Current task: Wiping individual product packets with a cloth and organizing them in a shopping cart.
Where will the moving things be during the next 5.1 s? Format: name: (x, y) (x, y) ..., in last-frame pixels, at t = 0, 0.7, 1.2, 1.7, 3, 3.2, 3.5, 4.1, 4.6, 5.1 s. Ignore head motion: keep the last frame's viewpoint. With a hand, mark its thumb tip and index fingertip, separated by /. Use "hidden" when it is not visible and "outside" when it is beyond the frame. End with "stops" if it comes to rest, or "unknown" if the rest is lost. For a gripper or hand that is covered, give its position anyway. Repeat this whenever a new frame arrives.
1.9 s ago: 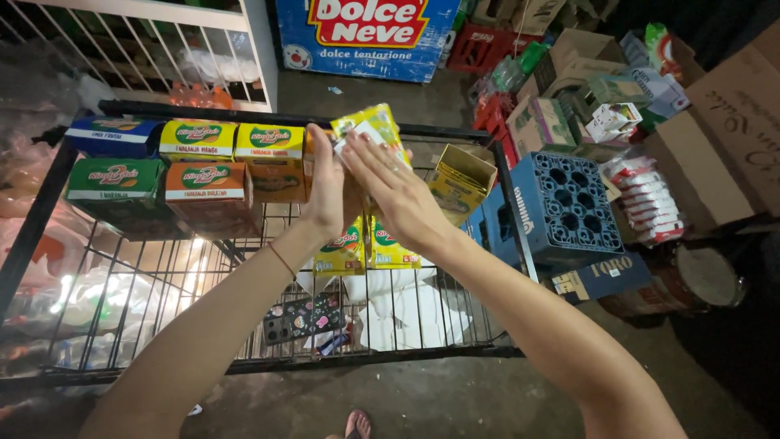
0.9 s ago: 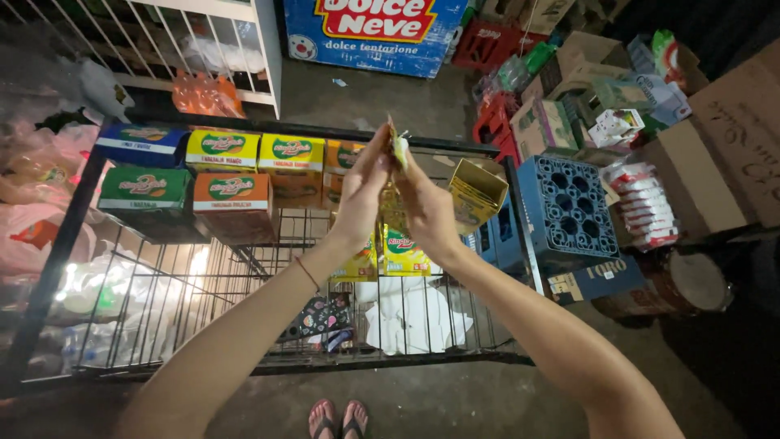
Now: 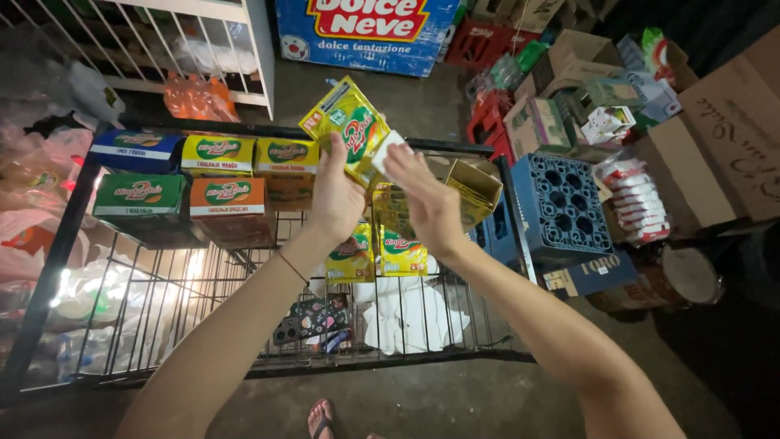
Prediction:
white wiping cloth: (388, 154) (376, 167) (394, 152) (387, 149) (394, 148) (403, 150) (393, 159) (394, 161) (393, 156) (440, 144)
yellow drink mix packet: (349, 129) (368, 140) (379, 150) (409, 170) (432, 162) (437, 182) (495, 157) hidden hidden hidden
left hand: (340, 115)/(350, 116) (338, 142)/(350, 138) (329, 150)/(377, 136) (353, 158)/(413, 157) (418, 176)/(408, 176) (416, 178)/(414, 166) (395, 162)/(398, 146) (385, 164)/(396, 147) (386, 169)/(392, 145) (393, 217)/(394, 197)
right hand: (405, 181)/(381, 164) (401, 201)/(364, 172) (415, 189)/(385, 157) (396, 196)/(373, 160) (441, 155)/(468, 134) (423, 188)/(433, 183) (505, 147)/(501, 134) (455, 178)/(462, 183) (455, 145)/(465, 163) (443, 156)/(441, 154)

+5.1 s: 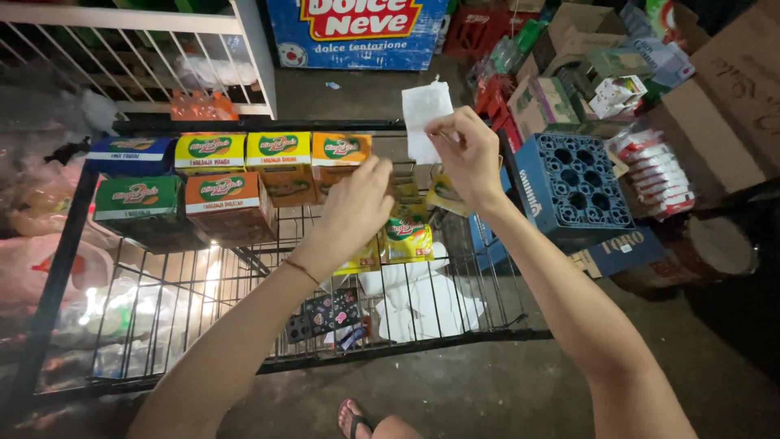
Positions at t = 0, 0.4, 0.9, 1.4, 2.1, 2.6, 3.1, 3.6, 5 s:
white wiping cloth: (427, 119) (413, 122) (417, 122) (414, 158) (423, 126) (348, 170) (366, 138) (364, 139) (371, 135)
yellow drink mix packet: (361, 252) (358, 244) (358, 240) (384, 121) (366, 156) (312, 133) (317, 138) (336, 141) (357, 169)
left hand: (389, 202)/(388, 182) (367, 300)/(352, 265) (357, 265)/(351, 265) (366, 125)/(365, 105) (387, 162)/(376, 149) (326, 123)/(334, 121) (319, 129)/(332, 121) (328, 131)/(366, 120) (312, 143)/(372, 126)
right hand: (431, 132)/(428, 130) (424, 135)/(411, 129) (431, 131)/(414, 125) (426, 135)/(407, 135) (417, 134)/(418, 113) (373, 192)/(343, 180) (396, 165)/(366, 136) (385, 173)/(360, 139) (379, 171)/(371, 128)

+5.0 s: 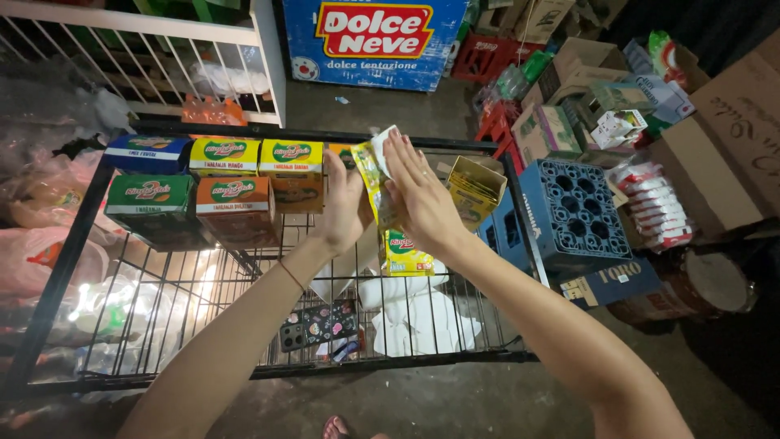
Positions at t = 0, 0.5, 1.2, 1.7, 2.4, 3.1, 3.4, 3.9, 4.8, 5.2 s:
white wiping cloth: (383, 149) (393, 151) (421, 142) (355, 178) (349, 181) (354, 179) (355, 173) (365, 160) (383, 141) (407, 134)
yellow drink mix packet: (374, 179) (385, 150) (356, 150) (336, 140) (333, 140) (362, 145) (365, 147) (360, 158) (370, 191) (382, 182)
left hand: (327, 153)/(385, 140) (350, 144)/(387, 121) (363, 139)/(366, 155) (312, 134)/(349, 123) (300, 134)/(343, 118) (324, 146)/(370, 137) (318, 156)/(372, 143) (314, 149)/(348, 136) (395, 164)/(392, 163) (388, 166)/(381, 170)
right hand: (387, 184)/(383, 143) (396, 188)/(389, 145) (420, 157)/(415, 143) (386, 213)/(352, 180) (378, 214)/(345, 190) (373, 214)/(344, 184) (376, 207)/(351, 174) (378, 200)/(360, 161) (389, 186)/(385, 140) (422, 159)/(415, 123)

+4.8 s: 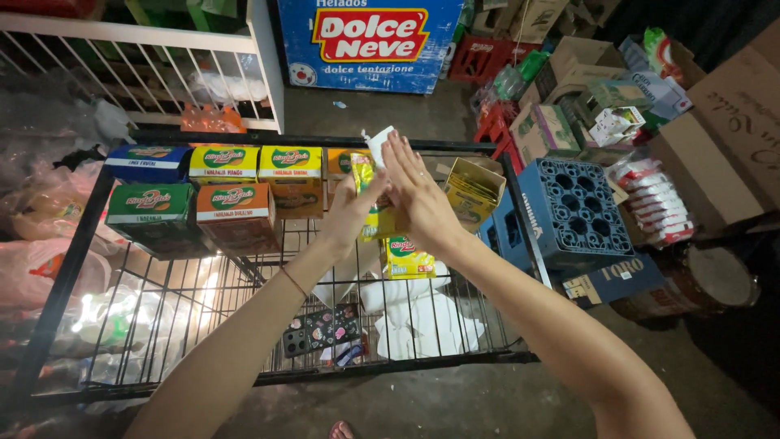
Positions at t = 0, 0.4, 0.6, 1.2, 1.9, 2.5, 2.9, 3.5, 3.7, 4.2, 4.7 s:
white wiping cloth: (381, 145) (405, 137) (408, 142) (399, 153) (389, 165) (385, 175) stops
yellow drink mix packet: (369, 195) (381, 186) (394, 190) (424, 170) (435, 183) (478, 173) (482, 165) (478, 165) (469, 167) (464, 177) hidden
left hand: (394, 167)/(391, 167) (387, 170)/(380, 173) (384, 172)/(383, 179) (408, 197)/(400, 199) (393, 193)/(397, 183) (390, 181)/(396, 168) (387, 180)/(395, 168) (386, 179)/(394, 167) (386, 179)/(394, 166) (387, 179)/(397, 167) (385, 181)/(401, 168)
right hand: (388, 190)/(383, 144) (420, 162)/(413, 127) (428, 156)/(421, 125) (434, 144)/(436, 144) (427, 185)/(432, 168) (488, 167)/(479, 153) (497, 159)/(483, 144) (494, 149)/(476, 142) (484, 156)/(467, 144) (465, 171)/(469, 181) (444, 158)/(449, 168)

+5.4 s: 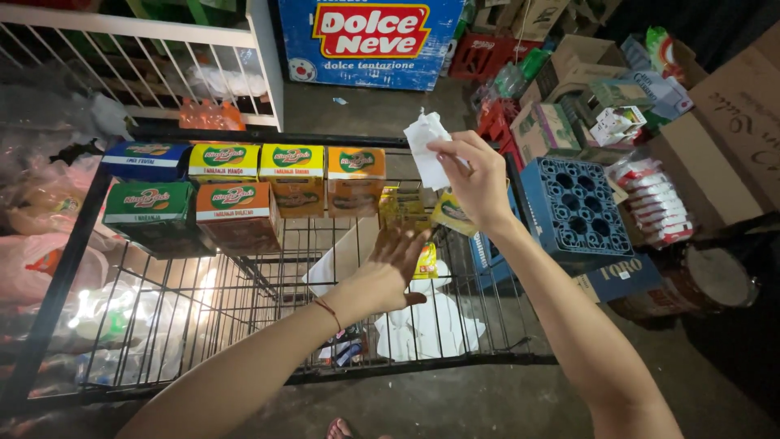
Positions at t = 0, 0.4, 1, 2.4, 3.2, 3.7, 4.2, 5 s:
white wiping cloth: (429, 148) (431, 146) (412, 146) (353, 188) (378, 158) (376, 157) (354, 178) (350, 182)
yellow drink mix packet: (418, 254) (419, 253) (372, 152) (348, 144) (345, 147) (354, 146) (369, 145) (380, 152)
left hand: (423, 302)/(427, 232) (408, 282)/(407, 277) (387, 152)/(354, 136) (339, 139)/(364, 147) (327, 150)/(348, 144) (334, 141)/(363, 131) (330, 149)/(371, 142) (318, 154)/(375, 143)
right hand: (442, 154)/(428, 143) (444, 150)/(430, 140) (409, 175)/(407, 167) (379, 210)/(345, 197) (402, 190)/(375, 159) (395, 185)/(377, 151) (379, 206)/(349, 173) (371, 213)/(347, 178)

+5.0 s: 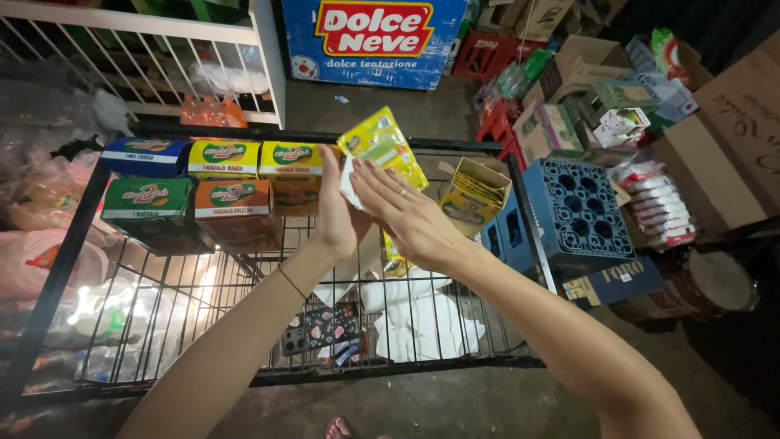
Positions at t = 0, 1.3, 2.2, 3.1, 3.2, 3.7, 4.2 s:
white wiping cloth: (351, 182) (396, 147) (442, 149) (356, 183) (350, 191) (364, 171) (372, 165)
yellow drink mix packet: (383, 152) (383, 165) (394, 160) (342, 142) (340, 141) (345, 139) (355, 145)
left hand: (319, 153)/(377, 143) (360, 154)/(392, 124) (404, 183)/(386, 161) (319, 144)/(352, 145) (314, 134)/(351, 138) (319, 144)/(357, 136) (324, 149)/(367, 138)
right hand: (373, 214)/(348, 178) (404, 185)/(400, 143) (405, 172)/(415, 163) (389, 204)/(352, 186) (382, 208)/(344, 192) (385, 197)/(357, 172) (393, 192)/(368, 162)

